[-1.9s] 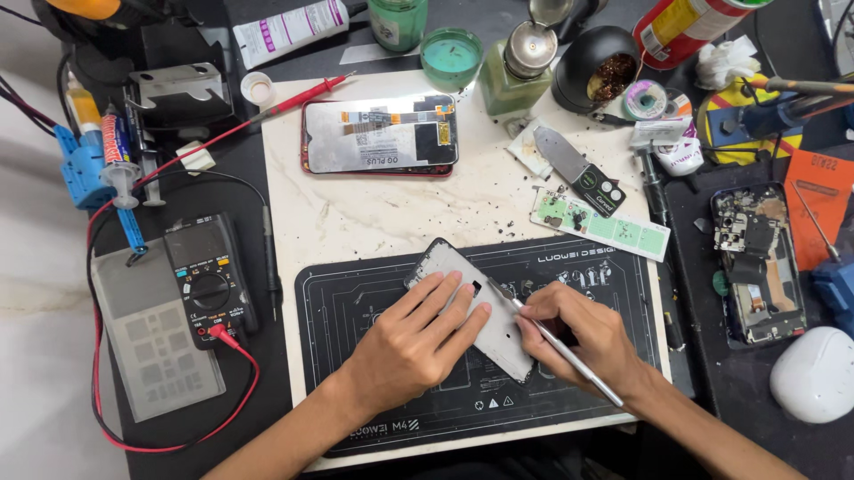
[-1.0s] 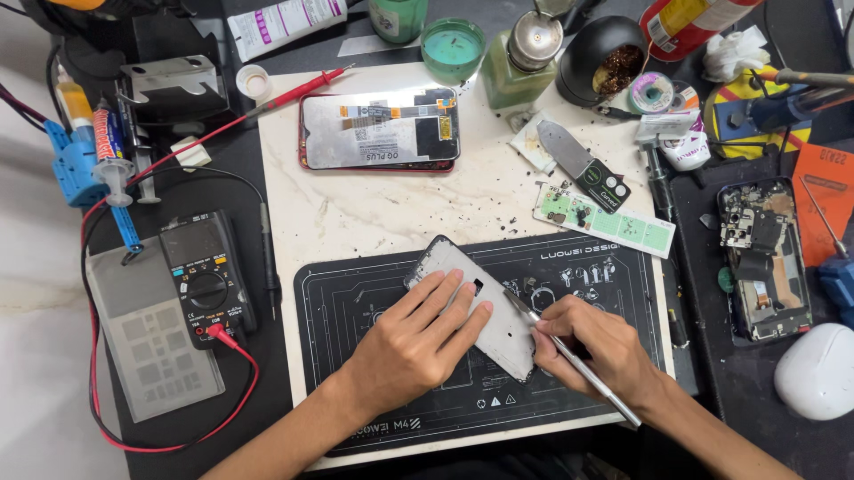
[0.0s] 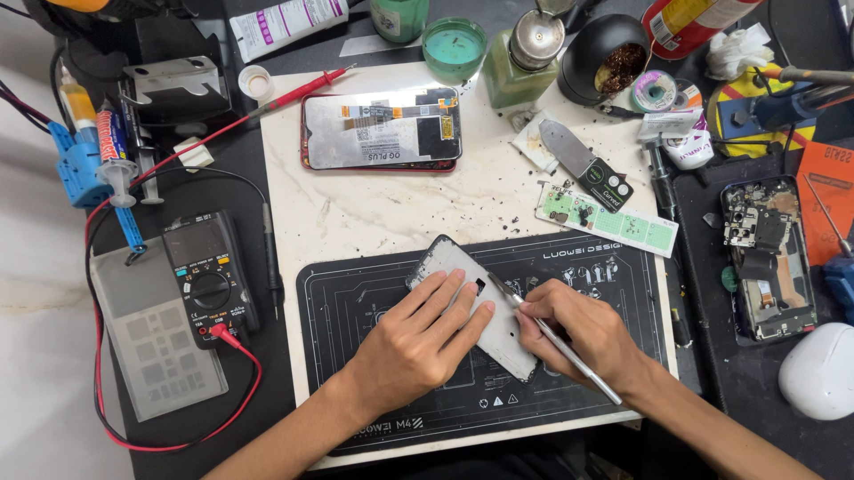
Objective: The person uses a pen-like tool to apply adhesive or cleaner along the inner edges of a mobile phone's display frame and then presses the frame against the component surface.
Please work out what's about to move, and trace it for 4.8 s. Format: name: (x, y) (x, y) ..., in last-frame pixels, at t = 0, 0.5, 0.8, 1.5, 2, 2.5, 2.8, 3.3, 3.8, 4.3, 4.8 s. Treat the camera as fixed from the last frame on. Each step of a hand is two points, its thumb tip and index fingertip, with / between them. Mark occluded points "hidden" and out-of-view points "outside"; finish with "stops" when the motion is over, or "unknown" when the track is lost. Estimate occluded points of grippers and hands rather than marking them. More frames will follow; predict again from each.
silver pen-like blade tool: (559, 343) (550, 338) (558, 337) (555, 341) (541, 332) (544, 332) (544, 330) (537, 318) (556, 341) (552, 340) (545, 335)
right hand: (519, 320)/(530, 311) (510, 316)/(519, 304) (517, 316)/(525, 305) (516, 319)/(525, 307) (505, 316)/(512, 300) (506, 313)/(514, 299) (505, 314)/(513, 299) (499, 305)/(505, 290) (514, 319)/(518, 303) (508, 322)/(514, 301) (504, 317)/(509, 296)

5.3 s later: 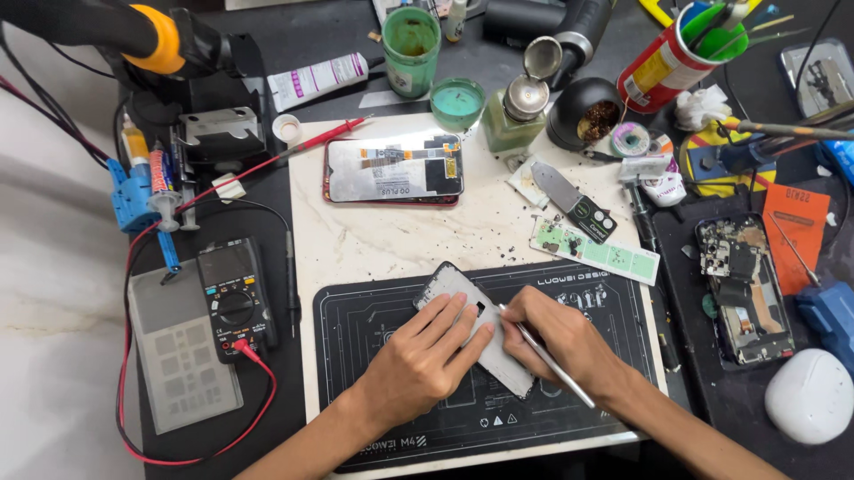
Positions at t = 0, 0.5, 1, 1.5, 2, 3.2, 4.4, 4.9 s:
silver pen-like blade tool: (542, 351) (544, 356) (544, 356) (530, 345) (525, 336) (528, 330) (533, 328) (546, 304)
left hand: (462, 352)/(483, 323) (462, 350)/(482, 324) (460, 351)/(478, 324) (460, 350)/(478, 324) (460, 348)/(477, 323) (464, 349)/(479, 322) (463, 353)/(479, 324) (480, 369)/(498, 337)
right hand: (505, 335)/(511, 317) (505, 337)/(513, 321) (504, 337)/(511, 323) (494, 331)/(499, 315) (491, 322)/(496, 305) (491, 317)/(496, 301) (497, 306)/(499, 291) (492, 313)/(496, 274)

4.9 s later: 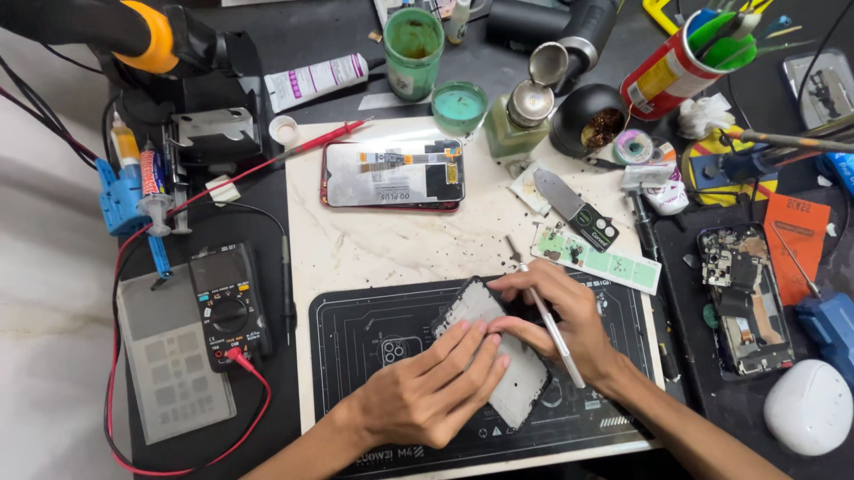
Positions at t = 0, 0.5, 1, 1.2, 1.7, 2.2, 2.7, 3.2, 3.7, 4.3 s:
grey phone display frame: (491, 351) (493, 350) (494, 352) (492, 355) (493, 353) (489, 357) (492, 376) (482, 366) (480, 348) (482, 341)
silver pen-like blade tool: (547, 316) (549, 315) (532, 320) (530, 321) (533, 319) (525, 320) (547, 322) (581, 297) (557, 317) (545, 322)
left hand: (480, 382)/(499, 349) (475, 383)/(500, 354) (474, 381)/(498, 356) (475, 383)/(498, 357) (471, 381)/(498, 358) (475, 384)/(497, 365) (481, 388)/(499, 377) (469, 377)/(488, 366) (477, 377)/(495, 357) (482, 397)/(456, 259)
right hand: (492, 324)/(497, 285) (499, 299)/(505, 298) (502, 303)/(507, 300) (498, 303)/(505, 300) (499, 300)/(507, 295) (490, 301)/(499, 296) (508, 296)/(513, 296) (532, 282)/(560, 277) (501, 312)/(503, 304) (503, 305)/(504, 294)

